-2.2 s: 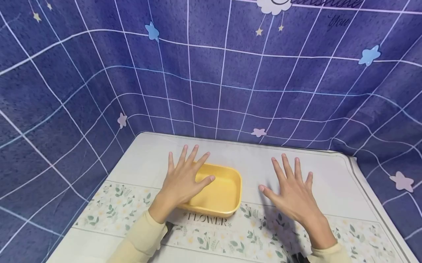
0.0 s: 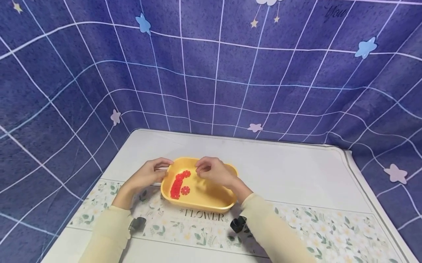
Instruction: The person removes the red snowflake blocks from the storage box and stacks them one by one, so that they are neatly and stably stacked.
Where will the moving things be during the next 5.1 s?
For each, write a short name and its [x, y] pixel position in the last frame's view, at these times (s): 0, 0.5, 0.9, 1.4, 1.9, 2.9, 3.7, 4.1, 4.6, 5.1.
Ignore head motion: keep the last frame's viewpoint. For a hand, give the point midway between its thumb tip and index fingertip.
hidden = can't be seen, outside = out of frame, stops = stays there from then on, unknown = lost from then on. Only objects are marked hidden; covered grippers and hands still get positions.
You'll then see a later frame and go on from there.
red snowflake block: [187, 174] [187, 174] [186, 175] [185, 175] [185, 177] [184, 179] [196, 164] [211, 162] [241, 158] [259, 170]
right hand: [193, 170] [185, 174] [185, 175] [182, 175] [181, 178] [180, 182] [192, 166] [207, 164] [236, 161] [254, 172]

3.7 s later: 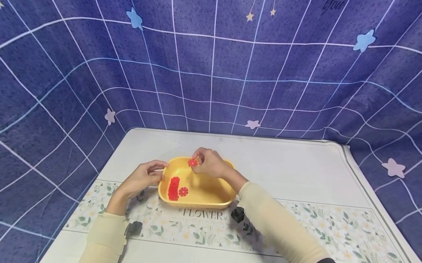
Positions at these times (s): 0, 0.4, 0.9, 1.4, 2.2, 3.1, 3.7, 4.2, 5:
red snowflake block: [193, 163] [208, 160] [239, 156] [257, 167] [259, 177] stops
right hand: [189, 165] [204, 163] [234, 159] [252, 170] [255, 180] [253, 167] [211, 161] [186, 174] [180, 190]

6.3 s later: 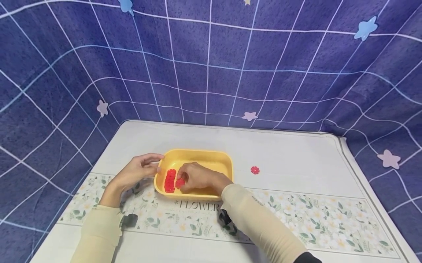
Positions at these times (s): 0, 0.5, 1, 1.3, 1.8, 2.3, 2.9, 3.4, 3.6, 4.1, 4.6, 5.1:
red snowflake block: [180, 183] [183, 173] [196, 161] [205, 155] [230, 152] [252, 159] [256, 168] stops
right hand: [175, 185] [179, 176] [191, 163] [201, 157] [225, 154] [247, 162] [252, 170] stops

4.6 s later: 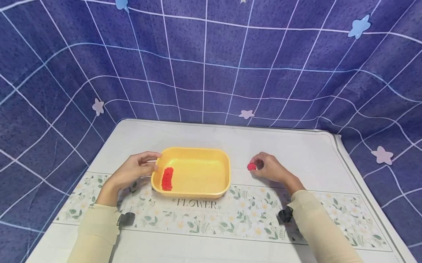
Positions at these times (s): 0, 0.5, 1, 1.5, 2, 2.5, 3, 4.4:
right hand: [247, 168] [247, 168] [242, 150] [211, 140] [188, 151] [171, 163] [165, 168] [163, 178]

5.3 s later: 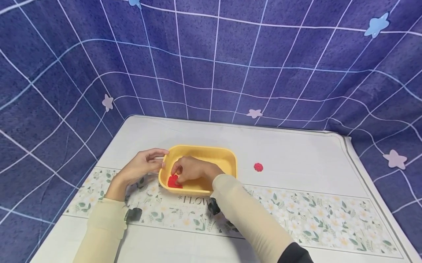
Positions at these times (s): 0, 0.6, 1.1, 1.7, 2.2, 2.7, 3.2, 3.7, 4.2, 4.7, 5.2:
red snowflake block: [173, 179] [173, 180] [172, 180] [173, 178] [178, 172] [186, 159] [207, 150] [227, 149] [247, 155] [261, 163] [260, 165]
right hand: [171, 179] [170, 181] [169, 180] [170, 180] [174, 175] [181, 162] [202, 153] [222, 152] [242, 157] [257, 165] [255, 167]

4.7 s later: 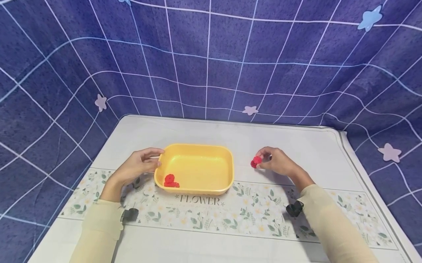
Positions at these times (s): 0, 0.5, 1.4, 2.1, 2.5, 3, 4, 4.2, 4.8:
right hand: [253, 162] [252, 165] [250, 165] [250, 165] [250, 165] [252, 157] [204, 148] [193, 153] [179, 167]

